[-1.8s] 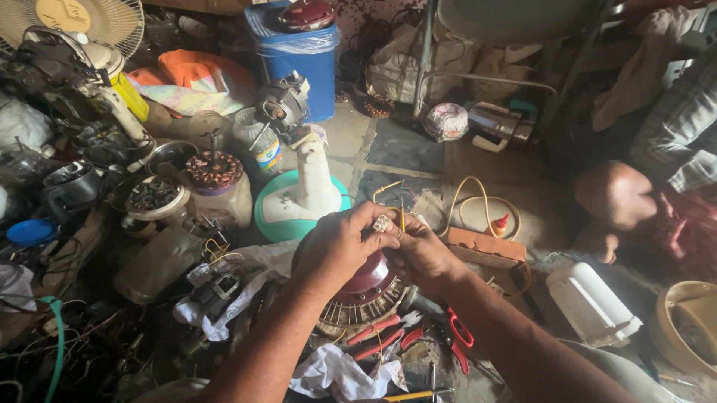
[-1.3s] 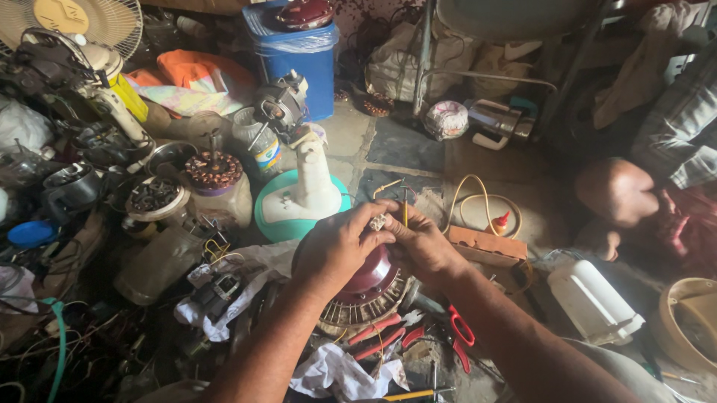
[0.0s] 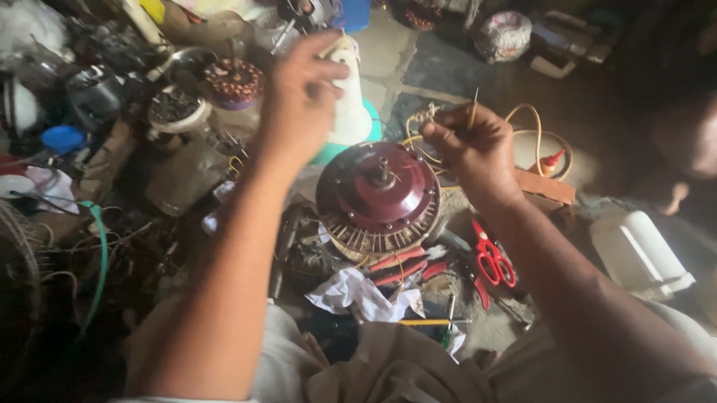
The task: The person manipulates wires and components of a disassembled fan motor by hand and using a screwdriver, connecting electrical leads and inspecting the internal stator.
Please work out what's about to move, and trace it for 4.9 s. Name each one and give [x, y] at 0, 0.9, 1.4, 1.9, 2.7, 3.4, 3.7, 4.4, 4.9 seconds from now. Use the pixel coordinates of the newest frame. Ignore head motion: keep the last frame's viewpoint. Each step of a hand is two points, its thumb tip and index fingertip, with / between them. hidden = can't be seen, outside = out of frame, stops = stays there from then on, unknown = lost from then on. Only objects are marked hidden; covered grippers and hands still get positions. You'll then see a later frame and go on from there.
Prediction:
yellow-handled screwdriver: [472, 114] [458, 126] [457, 125] [453, 126] [453, 123] [433, 146] [452, 167] [454, 169] [456, 174]
small white terminal block: [427, 116] [419, 134] [418, 132] [415, 131] [414, 127] [381, 107] [383, 101] [381, 102] [388, 117]
left hand: [320, 85]/[334, 37] [423, 145]/[411, 129] [422, 146]/[411, 125] [420, 145]/[409, 124] [417, 139]/[406, 117] [371, 111]/[370, 90] [373, 110]/[372, 88] [371, 108]/[372, 86] [358, 121]/[380, 100]
right hand: [426, 128]/[433, 130] [421, 143]/[420, 128] [420, 142]/[417, 133] [416, 142]/[414, 133] [416, 139]/[417, 132] [430, 160]/[423, 132] [431, 164]/[419, 125] [429, 160]/[422, 128] [431, 164]/[423, 134]

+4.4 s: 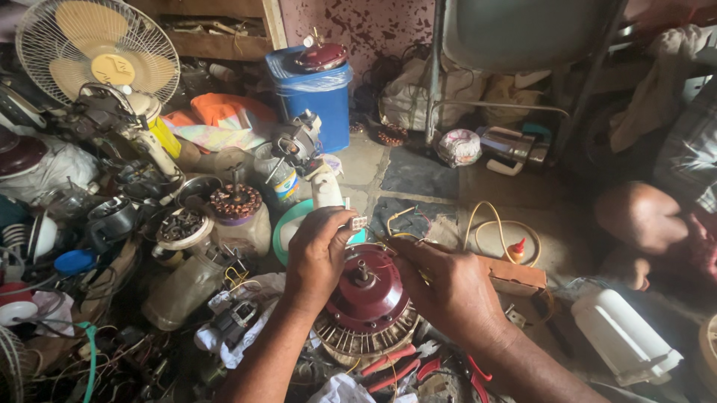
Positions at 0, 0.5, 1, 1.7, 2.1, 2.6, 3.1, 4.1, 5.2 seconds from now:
yellow-handled screwdriver: [421, 272] [424, 276] hidden hidden hidden [431, 273] [436, 269] [450, 232] hidden
small white terminal block: [358, 223] [366, 233] [372, 236] [374, 237] [373, 240] [375, 240] [376, 242] [366, 224] hidden
left hand: [352, 228]/[351, 212] [343, 238]/[358, 221] [347, 241]/[362, 228] [351, 251]/[365, 230] [347, 247]/[363, 228] [350, 250]/[365, 229] [351, 247]/[368, 230] [367, 234]/[364, 235] [432, 236]/[425, 228]
right hand: [401, 267]/[392, 241] [402, 269]/[394, 246] [411, 266]/[398, 252] [412, 264]/[413, 257] [412, 265]/[412, 258] [413, 265]/[412, 256] [415, 264]/[416, 252] [442, 230]/[441, 225] unknown

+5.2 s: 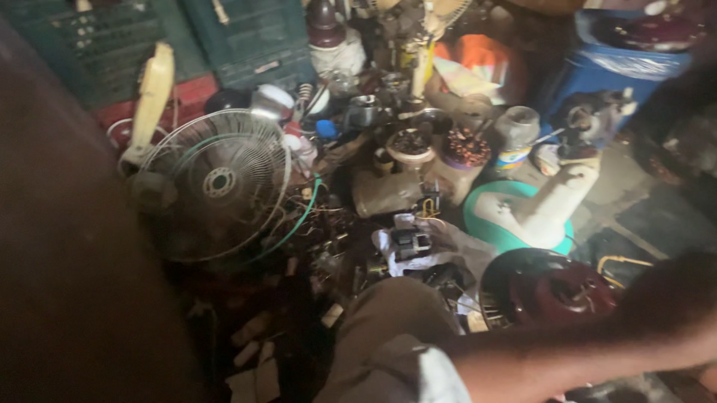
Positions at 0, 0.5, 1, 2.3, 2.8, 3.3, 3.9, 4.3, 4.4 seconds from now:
small white terminal block: hidden hidden hidden hidden [415, 211] [522, 200] [587, 221] [697, 225] [700, 229]
left hand: outside outside [665, 309]/[673, 309] [339, 253]/[337, 251] [399, 213]/[401, 208] [500, 191]/[503, 189] [558, 207]/[563, 201] [684, 197]/[702, 197] [702, 207]/[709, 213]

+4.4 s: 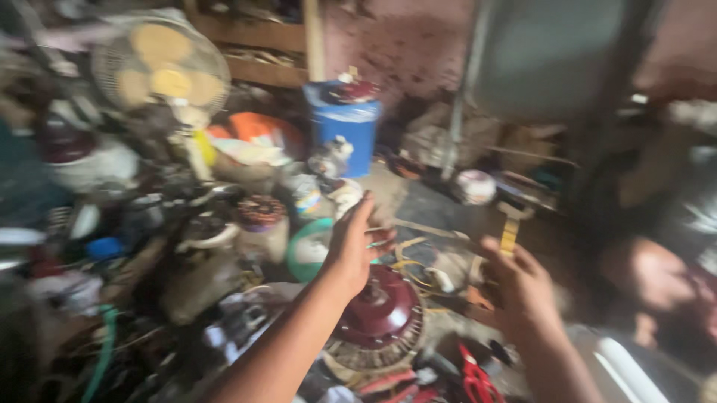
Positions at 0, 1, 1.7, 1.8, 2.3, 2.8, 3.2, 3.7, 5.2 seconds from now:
yellow-handled screwdriver: [509, 235] [462, 239] [454, 278] [453, 278] [450, 275] [451, 279] [441, 275] [450, 282] [436, 336]
small white terminal block: [370, 218] [415, 251] [403, 239] [402, 239] [403, 240] [407, 247] [411, 251] [410, 255] hidden
left hand: [366, 203]/[376, 204] [404, 259]/[410, 239] [396, 248]/[394, 231] [395, 248]/[394, 231] [394, 250]/[394, 233] [391, 255]/[403, 243] [386, 258]/[408, 244] [392, 259]/[410, 246] [430, 284]/[440, 273]
right hand: [491, 247]/[489, 253] [468, 258]/[453, 253] [448, 284]/[442, 265] [448, 286]/[442, 266] [445, 283]/[438, 261] [443, 288]/[440, 265] [449, 278]/[447, 274] [443, 286]/[445, 272] [450, 267]/[437, 272]

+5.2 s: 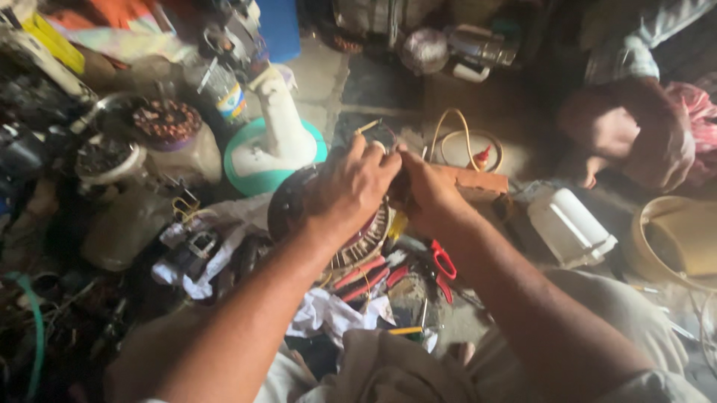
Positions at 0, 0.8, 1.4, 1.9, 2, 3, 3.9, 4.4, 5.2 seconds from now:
yellow-handled screwdriver: [397, 224] [433, 230] [435, 200] [429, 197] [430, 197] [429, 188] [437, 184] [428, 184] [424, 183]
small white terminal block: hidden [408, 169] [384, 161] [383, 162] [383, 164] [387, 168] [390, 159] stops
left hand: [381, 173]/[391, 157] [382, 170]/[398, 160] [376, 171]/[378, 153] [371, 171]/[376, 154] [372, 172]/[376, 152] [374, 176]/[384, 163] [375, 170]/[380, 152] stops
right hand: [403, 149]/[390, 157] [427, 157]/[416, 171] [429, 211]/[423, 181] [422, 200]/[410, 175] [421, 199]/[409, 174] [421, 189]/[421, 182] [423, 188]/[424, 178] [424, 193]/[419, 178] [425, 193]/[416, 178]

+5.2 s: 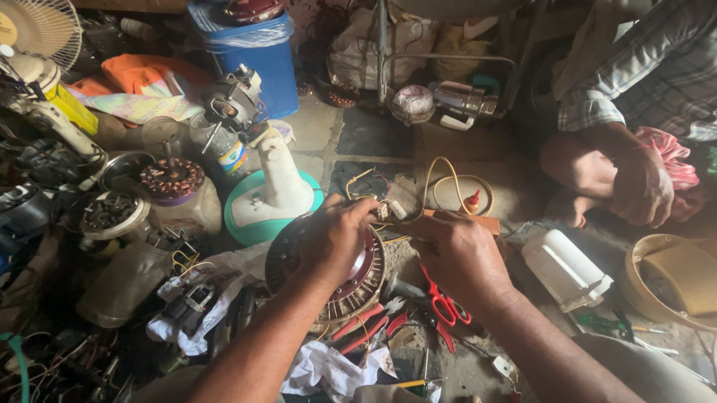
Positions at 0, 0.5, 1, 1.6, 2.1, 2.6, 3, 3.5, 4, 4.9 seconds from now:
yellow-handled screwdriver: [417, 234] [421, 230] [425, 233] [429, 236] [424, 253] [419, 268] [419, 246] [411, 206] [411, 236] [411, 290]
small white terminal block: [382, 210] [382, 211] [383, 213] [386, 214] [387, 212] [387, 209] [394, 211] [392, 209] [386, 218] [362, 198]
left hand: [364, 218]/[378, 207] [363, 219]/[378, 207] [363, 220]/[378, 206] [360, 220]/[382, 208] [407, 253]/[411, 236] [384, 218]/[379, 202] [386, 223]/[382, 210] [388, 220]/[385, 196] [384, 227]/[392, 203] [361, 207]/[361, 189]
right hand: [418, 244]/[409, 230] [415, 236]/[411, 223] [416, 238]/[411, 226] [416, 243]/[414, 225] [415, 218]/[410, 226] [414, 231]/[399, 226] [401, 225]/[394, 222] [397, 222]/[395, 219] [390, 234]/[394, 229] [399, 259]/[387, 243]

